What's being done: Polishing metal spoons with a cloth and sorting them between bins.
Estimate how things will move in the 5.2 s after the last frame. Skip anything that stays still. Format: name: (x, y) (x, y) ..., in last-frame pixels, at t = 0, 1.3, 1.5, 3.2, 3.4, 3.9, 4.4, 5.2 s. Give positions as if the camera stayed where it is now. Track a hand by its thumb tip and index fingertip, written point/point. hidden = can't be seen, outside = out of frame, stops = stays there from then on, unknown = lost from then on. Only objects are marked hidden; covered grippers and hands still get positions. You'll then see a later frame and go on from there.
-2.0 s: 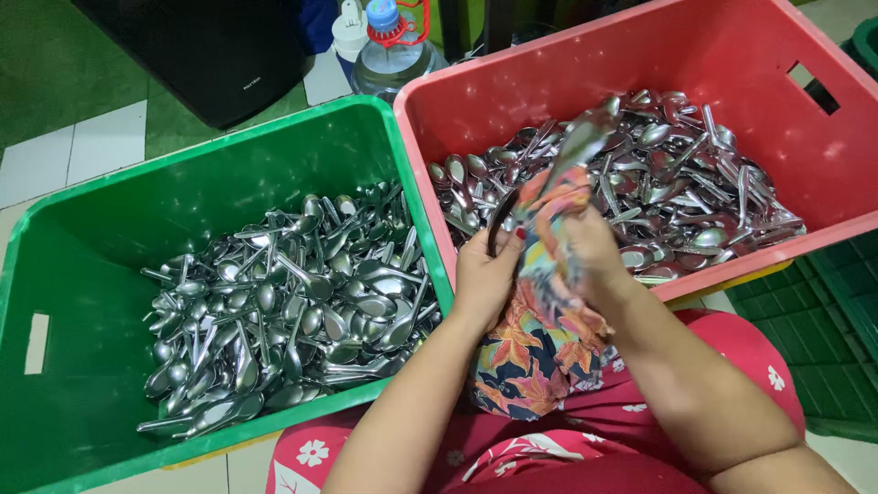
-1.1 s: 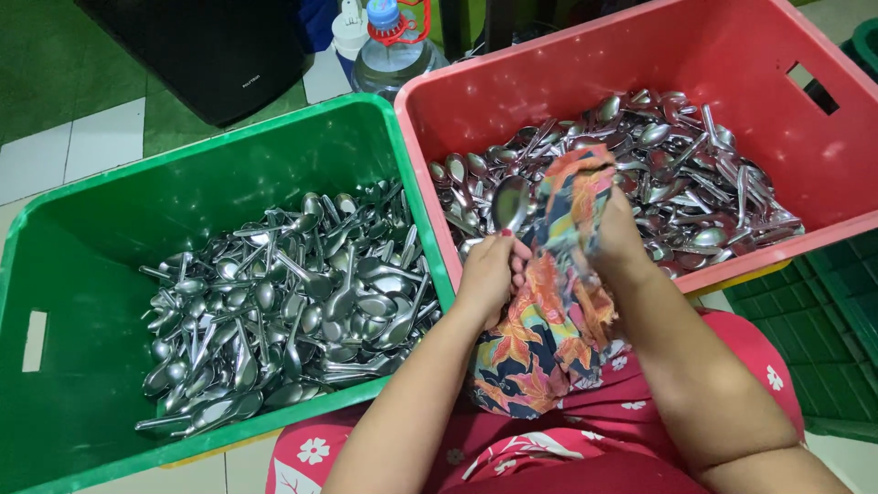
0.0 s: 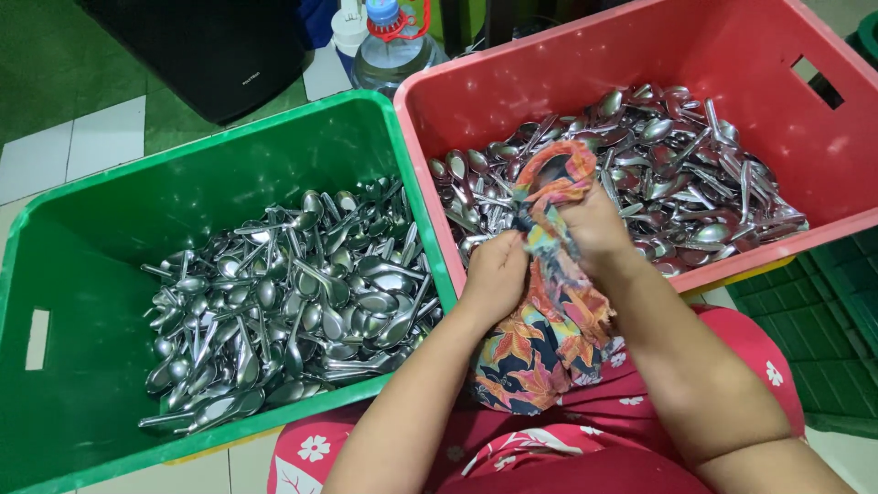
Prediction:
floral cloth: (546, 288) (551, 292) (553, 292) (563, 275) (571, 268) (571, 273) (529, 296) (567, 282)
metal soup spoon: (549, 176) (579, 159) (594, 159) (398, 330) stops
left hand: (521, 244)/(523, 269) (526, 241)/(536, 263) (537, 243)/(539, 265) (540, 234)/(521, 196) (570, 273)/(551, 234) (550, 249)/(536, 226) (595, 328)/(568, 267) (589, 294)/(567, 241)
right hand: (543, 219)/(547, 190) (582, 199)/(567, 208) (610, 183)/(598, 181) (573, 186)/(554, 172) (585, 184)/(564, 169) (625, 168)/(599, 141) (489, 279)/(500, 186) (562, 249)/(555, 176)

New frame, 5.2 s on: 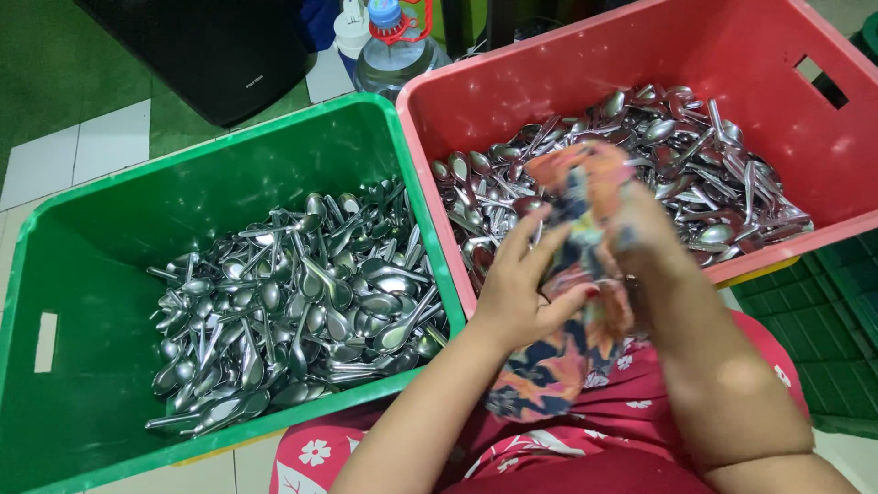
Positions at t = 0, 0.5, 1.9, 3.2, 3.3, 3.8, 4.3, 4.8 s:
floral cloth: (569, 281) (617, 304) (657, 277) (652, 276) (651, 279) (652, 281) (645, 282) (646, 284)
left hand: (591, 294)/(570, 240) (565, 317)/(571, 310) (553, 204)/(552, 205) (536, 230)/(532, 228) (525, 217)/(521, 217) (515, 224)/(510, 227) (522, 254)/(515, 235) (530, 234)/(528, 221)
right hand: (564, 248)/(557, 175) (630, 205)/(618, 203) (686, 191)/(682, 209) (680, 188)/(671, 203) (680, 191)/(671, 202) (675, 197)/(659, 209) stops

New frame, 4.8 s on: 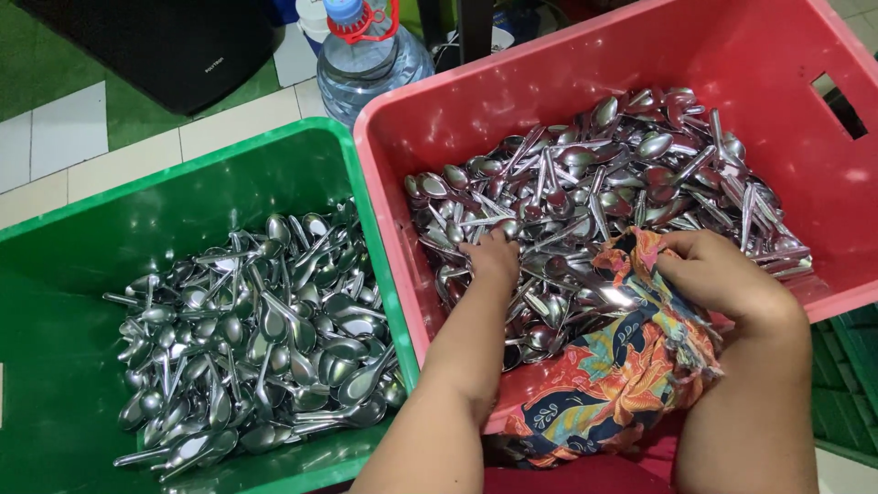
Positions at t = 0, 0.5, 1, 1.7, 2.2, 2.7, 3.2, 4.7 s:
left hand: (509, 266)/(508, 249) (529, 204)/(516, 173) (539, 269)/(557, 245) (498, 263)/(495, 249) (490, 223)/(481, 210) (516, 231)/(503, 237) (565, 228)/(573, 223) (570, 274)/(551, 255)
right hand: (657, 263)/(646, 272) (676, 256)/(658, 259) (668, 256)/(650, 257) (677, 258)/(654, 258) (675, 263)/(655, 263) stops

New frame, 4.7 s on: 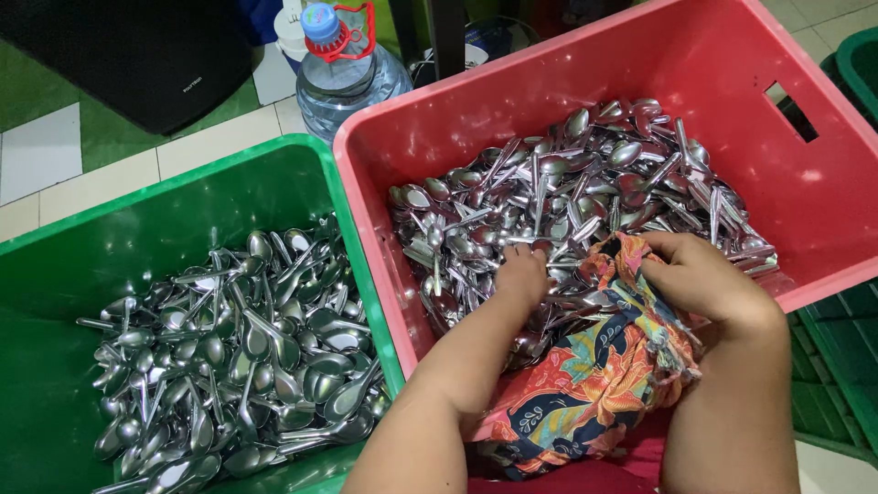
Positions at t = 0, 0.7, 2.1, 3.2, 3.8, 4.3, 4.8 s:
left hand: (551, 280)/(532, 262) (515, 256)/(508, 238) (468, 243)/(461, 236) (525, 286)/(530, 251) (555, 296)/(552, 256) (534, 277)/(538, 269) (499, 259)/(496, 255)

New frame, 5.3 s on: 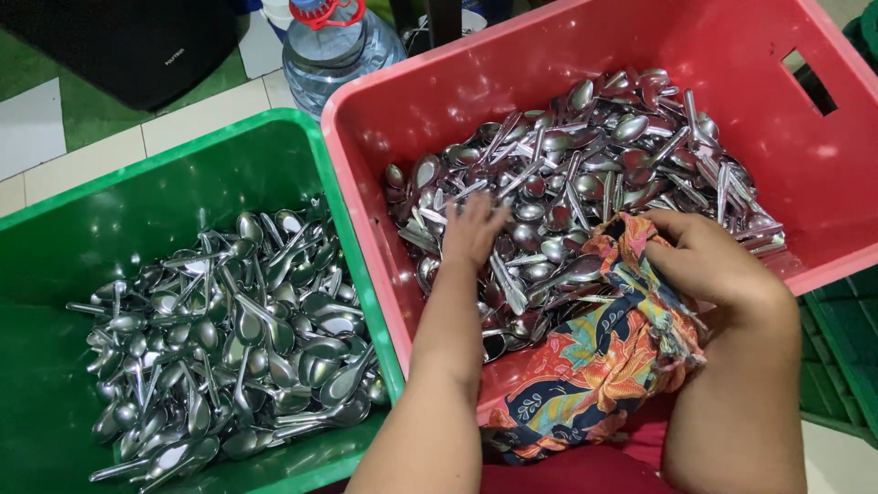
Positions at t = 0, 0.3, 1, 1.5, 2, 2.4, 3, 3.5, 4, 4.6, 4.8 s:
handful of metal spoons: (502, 272) (496, 266) (497, 235) (498, 211) (487, 154) hidden hidden hidden (480, 230) stops
left hand: (469, 241)/(498, 208) (478, 219)/(467, 220) (509, 236)/(484, 227) (485, 168)/(475, 172) (497, 168)/(509, 134) (491, 240)/(494, 237) (497, 227)/(489, 240) (501, 221)/(496, 226) (471, 201)/(453, 198) (491, 195)/(458, 218) (485, 190)/(461, 212)

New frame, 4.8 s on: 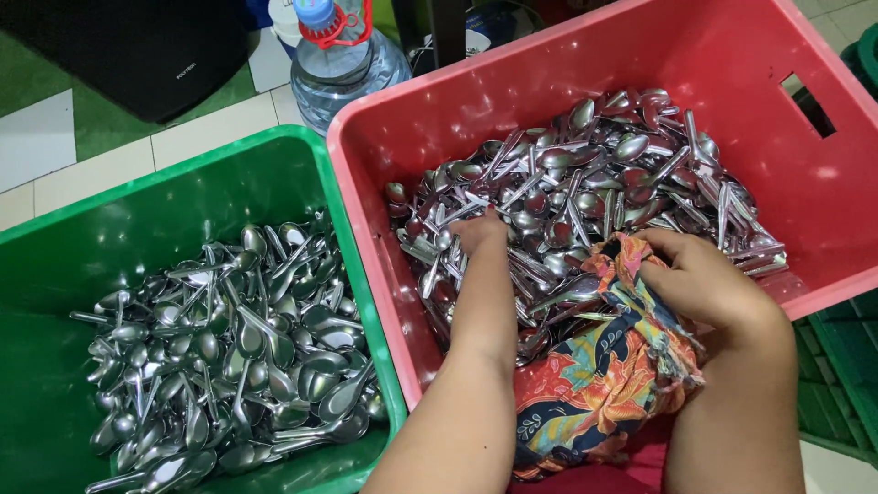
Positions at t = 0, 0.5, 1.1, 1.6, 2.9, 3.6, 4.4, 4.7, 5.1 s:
handful of metal spoons: (487, 249) (491, 250) (464, 174) (466, 201) hidden hidden hidden hidden (465, 183)
left hand: (487, 209)/(463, 229) (478, 213)/(457, 217) (448, 160)/(442, 149) (469, 177)/(468, 171) (493, 266)/(500, 266) (486, 243)/(486, 248) (492, 267)/(469, 250) (501, 266)/(474, 252) (474, 195)/(465, 185)

